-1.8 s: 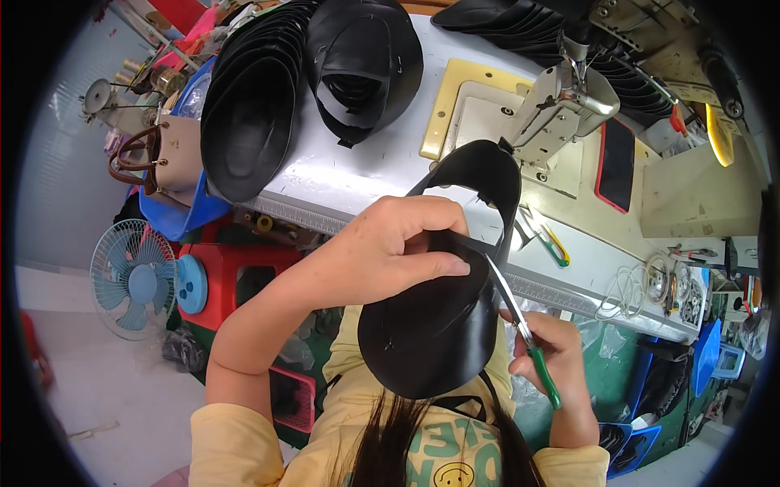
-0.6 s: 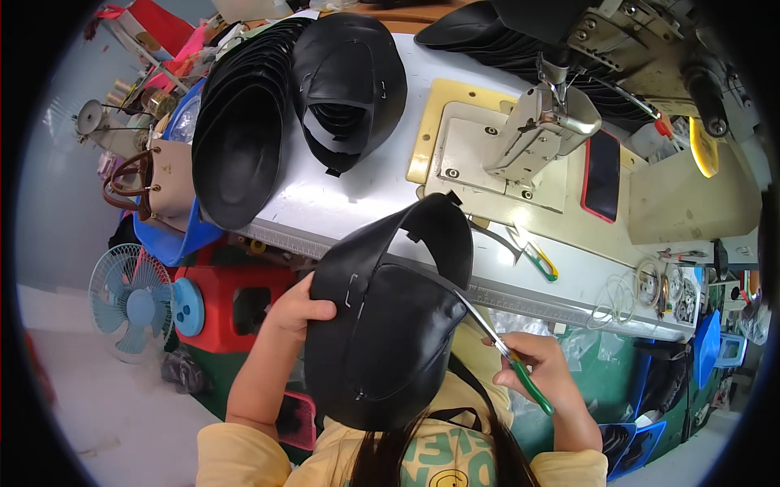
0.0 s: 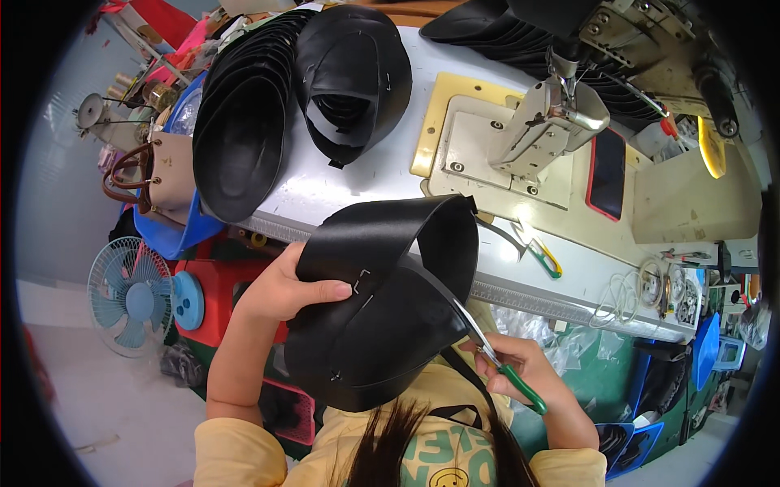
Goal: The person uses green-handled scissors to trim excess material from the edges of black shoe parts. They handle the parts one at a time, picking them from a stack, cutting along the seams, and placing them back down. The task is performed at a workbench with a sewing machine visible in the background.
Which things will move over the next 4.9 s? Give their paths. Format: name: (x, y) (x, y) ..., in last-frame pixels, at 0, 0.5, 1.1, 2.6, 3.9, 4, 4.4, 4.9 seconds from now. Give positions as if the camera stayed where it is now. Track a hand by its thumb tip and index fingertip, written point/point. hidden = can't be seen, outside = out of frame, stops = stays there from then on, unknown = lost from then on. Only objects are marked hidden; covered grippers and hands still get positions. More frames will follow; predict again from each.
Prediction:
green-handled scissors: (491, 354) (495, 357) (492, 357) (492, 356) (485, 393) (484, 394) (489, 399) (498, 412)
black shoe upper: (380, 302) (377, 294) (388, 294) (392, 294) (388, 358) (388, 360) (380, 367) (390, 387)
left hand: (348, 295)/(355, 252) (347, 291)/(354, 252) (361, 304)/(375, 260) (366, 308)/(383, 266) (396, 350)/(416, 341) (398, 353)/(419, 344) (406, 357)/(432, 349) (424, 376)/(435, 374)
right hand: (476, 389)/(466, 347) (482, 387)/(476, 353) (478, 393)/(473, 351) (475, 391)/(476, 357) (488, 424)/(485, 387) (487, 425)/(483, 388) (499, 431)/(483, 403) (506, 439)/(487, 417)

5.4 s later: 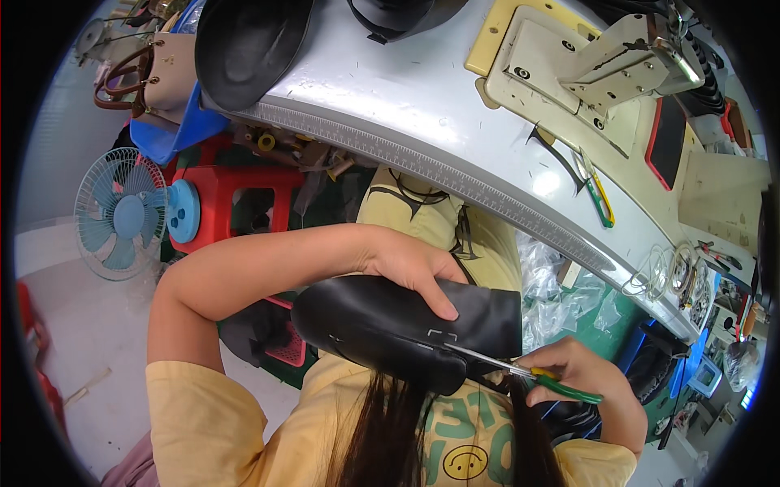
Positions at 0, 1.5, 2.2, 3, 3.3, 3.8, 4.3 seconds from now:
green-handled scissors: (519, 370) (530, 283) (540, 291) (539, 282) (537, 279) (578, 268) (614, 270)
black shoe upper: (408, 329) (461, 184) (464, 191) (471, 189) (472, 188) (481, 208) (430, 235)
left hand: (451, 322)/(457, 321) (461, 225)/(481, 184) (481, 237)/(502, 197) (492, 249)/(508, 215) (492, 246)/(509, 215) (448, 229)/(475, 200) (379, 199)/(417, 179)
right hand: (524, 408)/(513, 371) (490, 318)/(512, 250) (508, 333)/(512, 264) (495, 313)/(522, 256) (492, 302)/(530, 249) (537, 285)/(560, 237) (567, 269)/(610, 227)

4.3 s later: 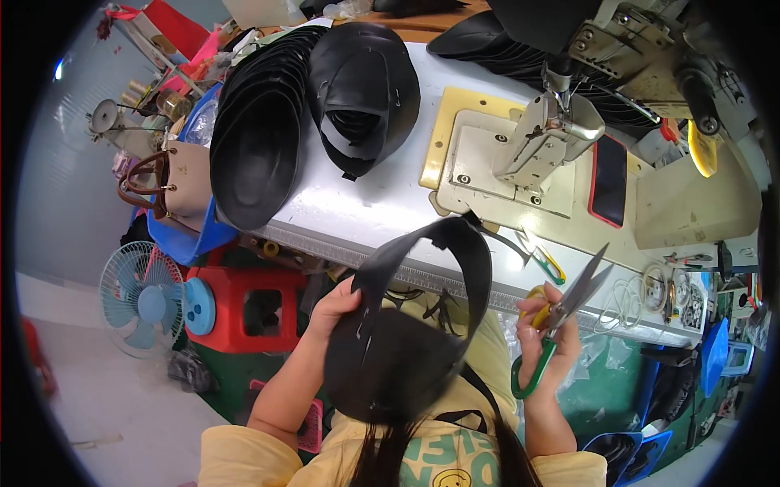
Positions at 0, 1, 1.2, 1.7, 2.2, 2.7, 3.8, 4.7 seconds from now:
green-handled scissors: (555, 319) (510, 324) (479, 315) (486, 309) (482, 324) (487, 329) (491, 347) (485, 360)
black shoe upper: (406, 323) (252, 154) (256, 159) stops
black shoe upper: (363, 97) (363, 97) (363, 97) (396, 178) (407, 219) (414, 229) (404, 253) (394, 239)
left hand: (363, 301)/(390, 283) (298, 124)/(293, 108) (321, 120)/(308, 104) (383, 189)/(392, 178) (418, 257)/(423, 230) (432, 267)/(436, 242) (435, 307)/(441, 272) (405, 302)/(410, 270)
right hand: (513, 328)/(544, 286) (487, 338)/(501, 301) (457, 343)/(470, 299) (459, 346)/(472, 292) (458, 357)/(473, 307) (464, 357)/(474, 314) (470, 383)/(474, 338) (484, 394)/(467, 361)

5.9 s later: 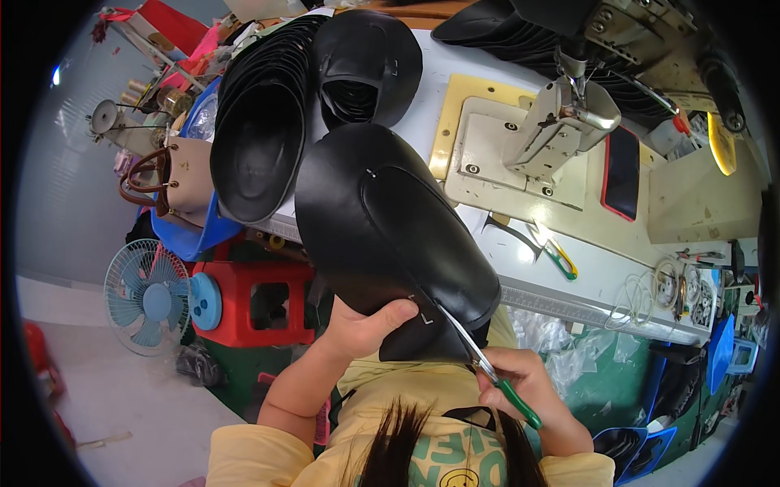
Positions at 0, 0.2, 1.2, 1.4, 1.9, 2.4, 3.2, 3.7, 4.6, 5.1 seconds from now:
green-handled scissors: (486, 365) (487, 365) (477, 354) (483, 358) (513, 323) (507, 331) (509, 335) (505, 338) (506, 348) (502, 349)
black shoe upper: (396, 239) (398, 239) (390, 282) (389, 313) (466, 268) (460, 274) (450, 286) (433, 286) (387, 284) (386, 284)
left hand: (412, 306)/(411, 285) (413, 313)/(413, 287) (407, 322)/(438, 310) (393, 324)/(423, 305) (440, 294)/(440, 279) (453, 287)/(444, 278) (443, 290)/(436, 277) (434, 295)/(428, 281) (342, 298)/(343, 261) (340, 302)/(341, 262)
right hand: (470, 407)/(465, 356) (469, 407)/(471, 356) (479, 375)/(480, 335) (498, 373)/(495, 335) (483, 362)/(504, 288) (479, 364)/(486, 298) (488, 371)/(490, 311) (487, 377)/(494, 322) (500, 387)/(485, 340) (487, 379)/(474, 337)

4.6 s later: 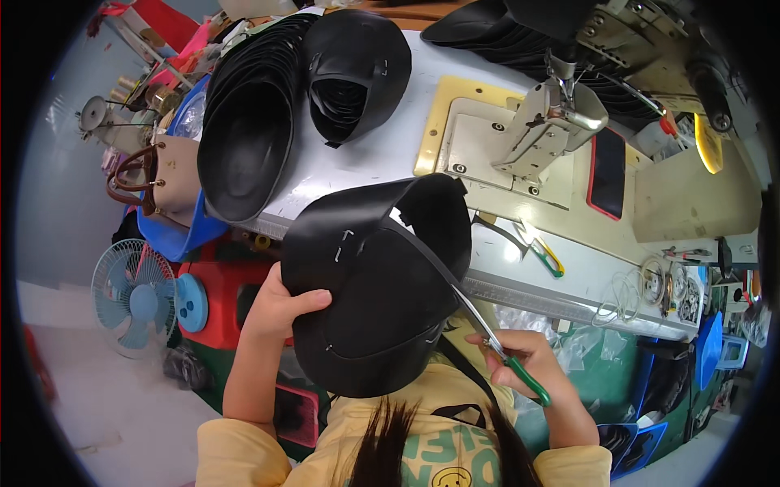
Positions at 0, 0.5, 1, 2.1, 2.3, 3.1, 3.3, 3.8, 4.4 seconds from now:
green-handled scissors: (496, 346) (491, 346) (489, 345) (488, 344) (479, 361) (482, 387) (479, 394) (482, 405) (490, 400)
black shoe upper: (375, 282) (375, 282) (378, 281) (388, 279) (381, 290) (372, 349) (375, 361) (382, 377) (416, 367)
left hand: (331, 296)/(332, 259) (329, 300)/(330, 260) (329, 305)/(335, 271) (333, 325)/(348, 287) (325, 317)/(361, 281) (387, 346)/(411, 330) (396, 353)/(415, 345) (409, 371)/(428, 366) (391, 416)/(403, 362)
right hand: (491, 384)/(474, 338) (478, 376)/(463, 335) (474, 377)/(461, 339) (476, 379)/(463, 341) (467, 397)/(460, 357) (484, 420)/(476, 378) (479, 425)/(473, 387) (486, 433)/(479, 403) (488, 424)/(479, 401)

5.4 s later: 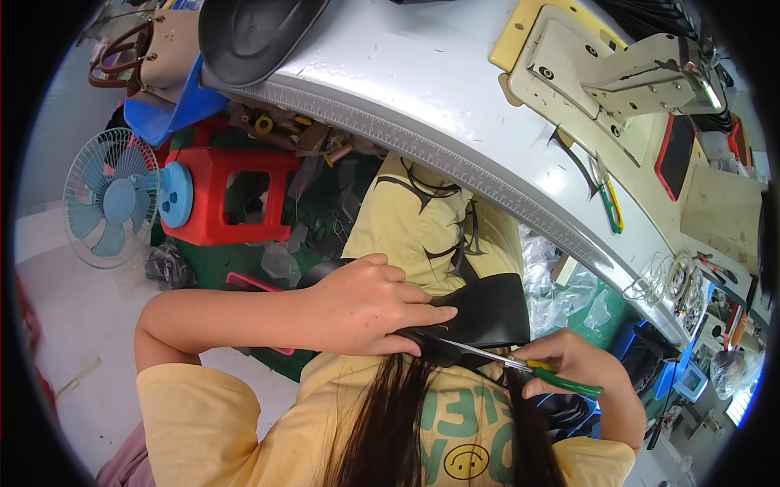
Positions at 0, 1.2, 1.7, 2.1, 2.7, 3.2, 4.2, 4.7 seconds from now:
green-handled scissors: (519, 365) (555, 260) (542, 262) (548, 278) (557, 277) (565, 276) (627, 266) (570, 267)
black shoe upper: (441, 317) (482, 158) (481, 167) (475, 152) (495, 168) (513, 186) (400, 147) (258, 8)
left hand: (407, 352)/(445, 314) (472, 197)/(489, 132) (482, 206)/(500, 154) (482, 187)/(481, 114) (506, 217)/(523, 157) (532, 241)/(554, 188) (276, 86)/(394, 57) outside
right hand: (520, 398)/(508, 364) (517, 303)/(547, 228) (501, 300)/(536, 231) (503, 311)/(541, 244) (511, 314)/(556, 248) (515, 309)/(561, 246) (582, 265)/(623, 221) (536, 273)/(567, 228)

